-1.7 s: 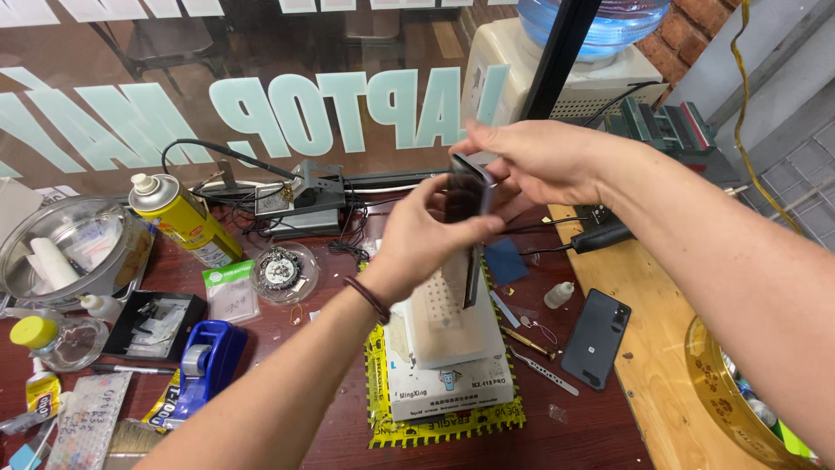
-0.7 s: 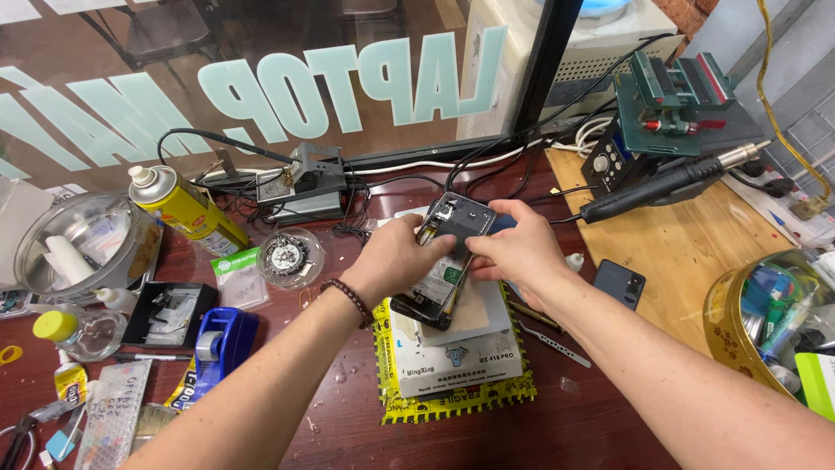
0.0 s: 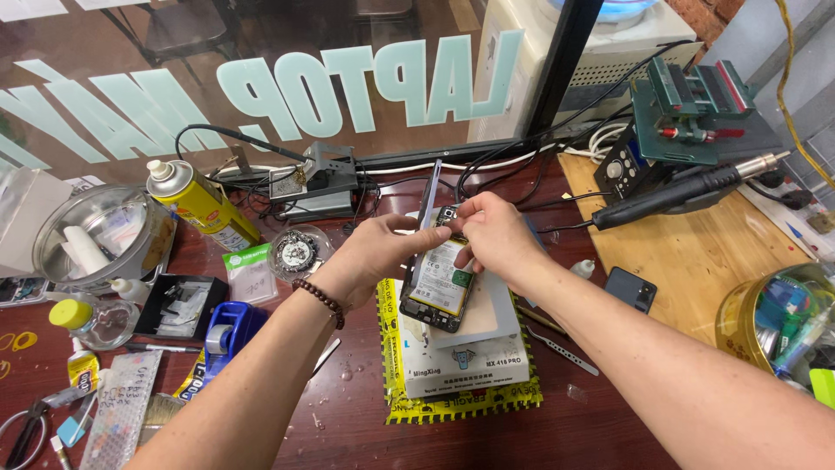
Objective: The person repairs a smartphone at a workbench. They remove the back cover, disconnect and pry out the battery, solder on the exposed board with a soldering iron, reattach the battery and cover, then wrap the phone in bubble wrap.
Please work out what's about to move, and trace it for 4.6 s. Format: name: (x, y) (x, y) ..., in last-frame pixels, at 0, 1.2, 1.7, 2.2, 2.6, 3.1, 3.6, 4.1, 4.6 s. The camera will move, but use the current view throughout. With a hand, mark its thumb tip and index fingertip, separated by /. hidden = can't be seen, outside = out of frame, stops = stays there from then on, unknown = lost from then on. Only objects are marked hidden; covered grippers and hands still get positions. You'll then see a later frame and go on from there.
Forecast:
dark phone back frame: (424, 225) (321, 292) (342, 305) stops
left hand: (445, 233)/(431, 233) (311, 290)/(324, 291) (340, 282)/(332, 268) (440, 282)/(419, 255) (441, 284)/(413, 264) stops
right hand: (468, 224)/(459, 214) (497, 210)/(494, 197) (502, 236)/(490, 218) (492, 242)/(483, 219) (492, 242)/(482, 223) (485, 241)/(481, 224) (491, 238)/(484, 221) (483, 239)/(479, 219) (483, 233)/(479, 216)

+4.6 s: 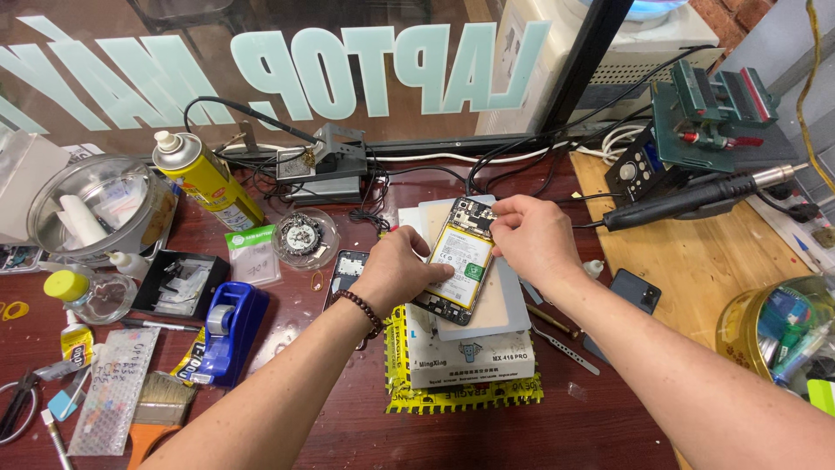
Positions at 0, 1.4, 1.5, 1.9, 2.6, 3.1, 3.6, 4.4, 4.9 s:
smartphone body with yellow-edged battery: (462, 261) (461, 264) (461, 264) (459, 263) (458, 260) (446, 250) stops
bubble wrap sleeve with handwriting: (115, 390) (115, 390) (115, 390) (115, 390) (115, 390) (115, 390) (127, 373) (120, 298) (166, 276)
left hand: (451, 275)/(422, 257) (450, 277)/(447, 215) (451, 275)/(464, 215) (454, 273)/(448, 219) (454, 270)/(452, 224) (302, 278)/(298, 284) (179, 368)/(110, 355) (209, 329)/(171, 265) (237, 315)/(199, 246)
right hand: (494, 228)/(491, 211) (478, 236)/(467, 201) (478, 236)/(466, 203) (474, 237)/(466, 224) (472, 245)/(463, 231) (382, 229)/(370, 214) (272, 289)/(268, 283) (247, 258)/(247, 256) (280, 243)/(286, 253)

